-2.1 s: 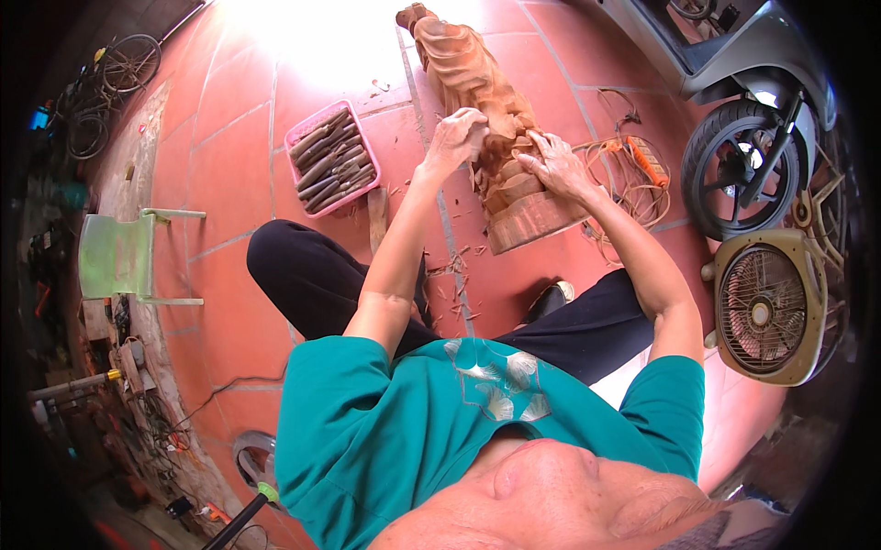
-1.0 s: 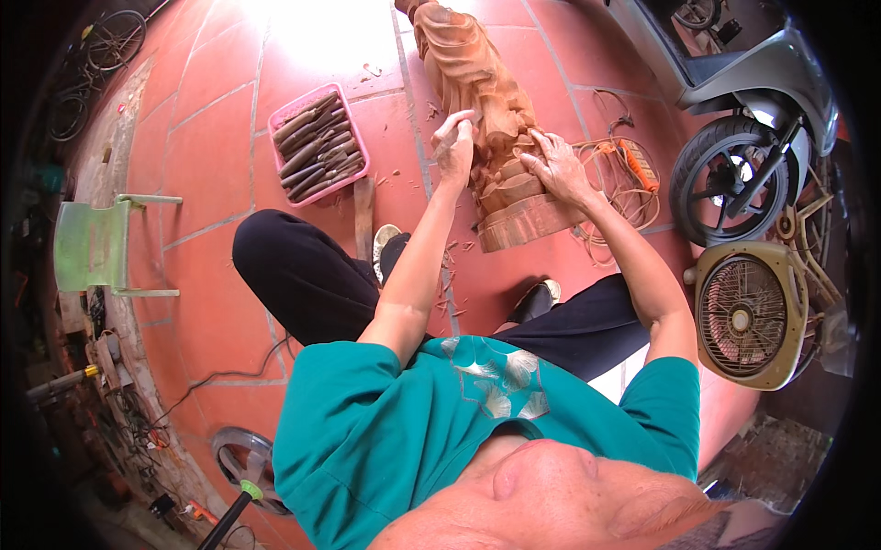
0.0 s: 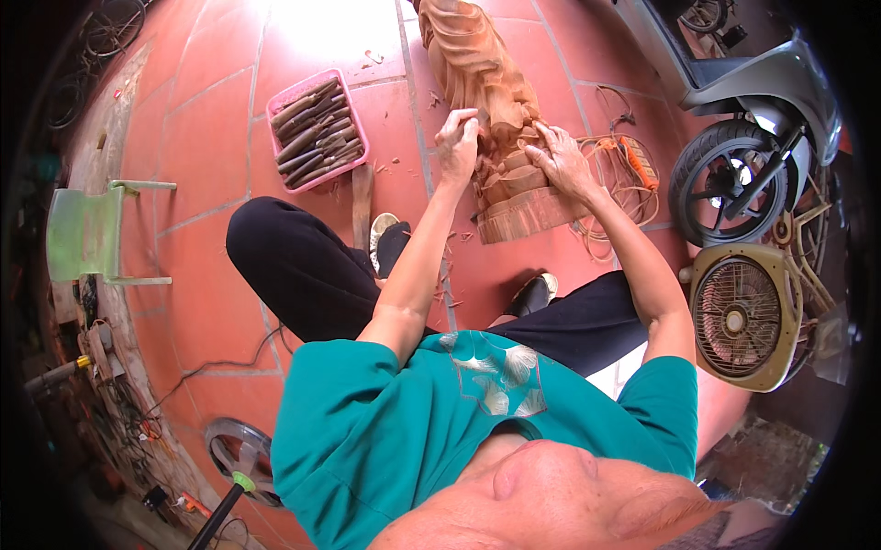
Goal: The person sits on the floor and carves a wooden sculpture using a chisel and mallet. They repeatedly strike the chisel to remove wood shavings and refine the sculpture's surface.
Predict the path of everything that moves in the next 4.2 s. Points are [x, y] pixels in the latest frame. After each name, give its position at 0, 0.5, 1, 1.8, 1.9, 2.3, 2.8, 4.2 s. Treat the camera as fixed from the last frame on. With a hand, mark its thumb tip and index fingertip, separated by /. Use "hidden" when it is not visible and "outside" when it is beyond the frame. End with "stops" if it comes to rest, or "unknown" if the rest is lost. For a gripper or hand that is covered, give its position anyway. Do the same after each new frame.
thin pencil-like carving tool: [475, 118] [479, 124] [482, 126] [486, 141] [482, 142] [489, 143] [482, 141] [433, 129]
left hand: [472, 122]/[475, 110] [473, 129]/[476, 120] [477, 133]/[478, 126] [479, 147]/[482, 139] [479, 143]/[481, 134] [484, 148]/[486, 141] [475, 144]/[480, 140] [446, 115]/[454, 119]

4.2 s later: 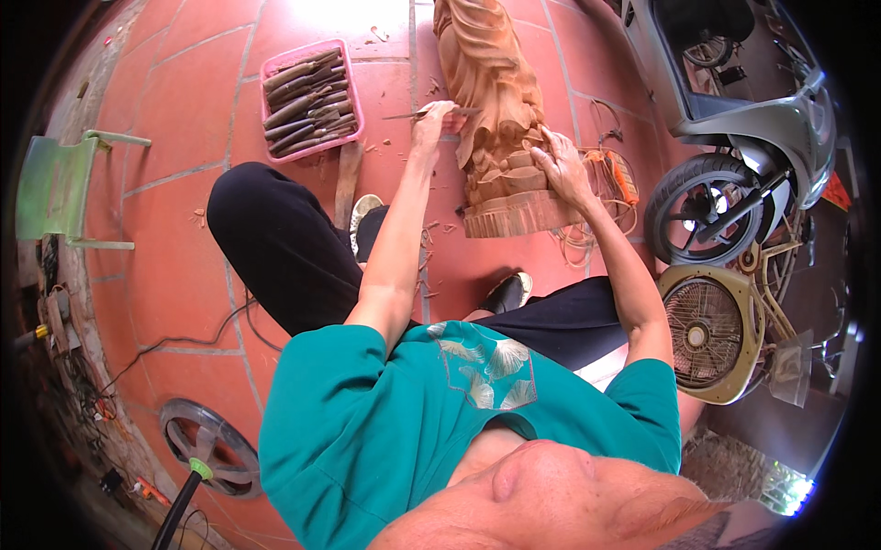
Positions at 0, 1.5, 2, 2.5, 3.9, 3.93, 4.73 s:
thin pencil-like carving tool: [432, 114] [450, 113] [444, 116] [436, 111] [449, 98] [448, 101] [441, 100]
left hand: [449, 103]/[455, 107] [461, 103]/[465, 110] [465, 103]/[466, 111] [460, 107]/[459, 117] [472, 83]/[474, 90] [472, 88]/[474, 95] [464, 85]/[467, 94]

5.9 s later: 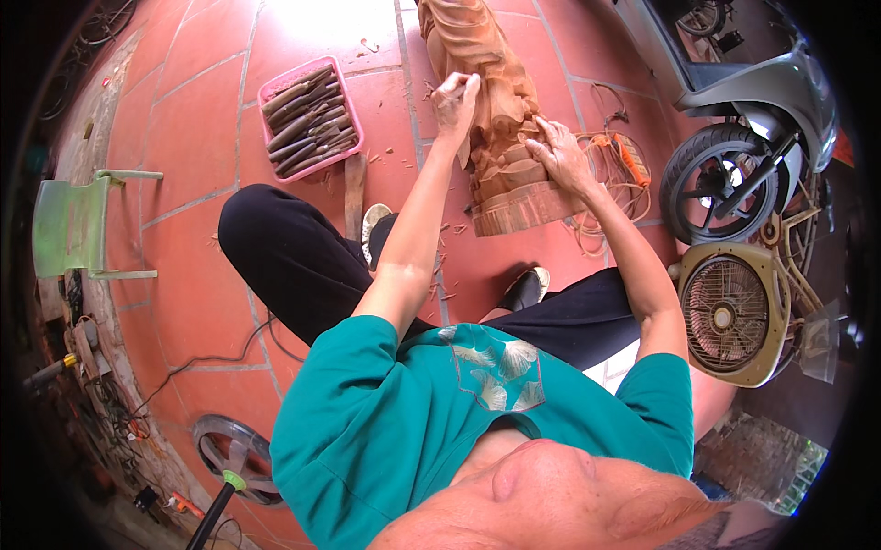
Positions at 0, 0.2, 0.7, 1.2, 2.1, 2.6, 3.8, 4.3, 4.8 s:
thin pencil-like carving tool: [453, 92] [459, 110] [464, 115] [464, 107] [449, 92] [444, 103] [461, 116] [452, 116] [465, 120]
left hand: [475, 77]/[472, 80] [473, 101]/[471, 108] [481, 110]/[479, 113] [480, 101]/[477, 102] [464, 90]/[468, 89] [462, 102]/[468, 103] [469, 113]/[475, 113] [465, 116]/[470, 113] [475, 118]/[479, 117]

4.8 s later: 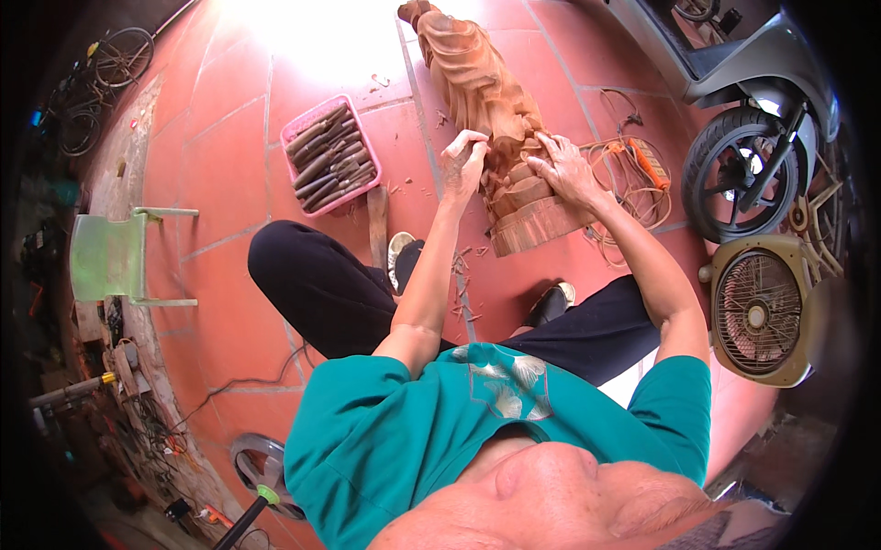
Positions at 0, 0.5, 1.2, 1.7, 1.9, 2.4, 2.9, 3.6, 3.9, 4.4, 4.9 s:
thin pencil-like carving tool: [471, 146] [480, 151] [470, 159] [467, 158] [455, 153] [449, 156] [453, 156] [484, 154] [491, 170] stops
left hand: [480, 142]/[485, 141] [485, 148]/[490, 144] [480, 155]/[487, 156] [478, 156]/[486, 154] [473, 148]/[480, 146] [470, 148]/[477, 147] [472, 150]/[479, 147] [487, 150]/[493, 147] [486, 170]/[493, 167] stops

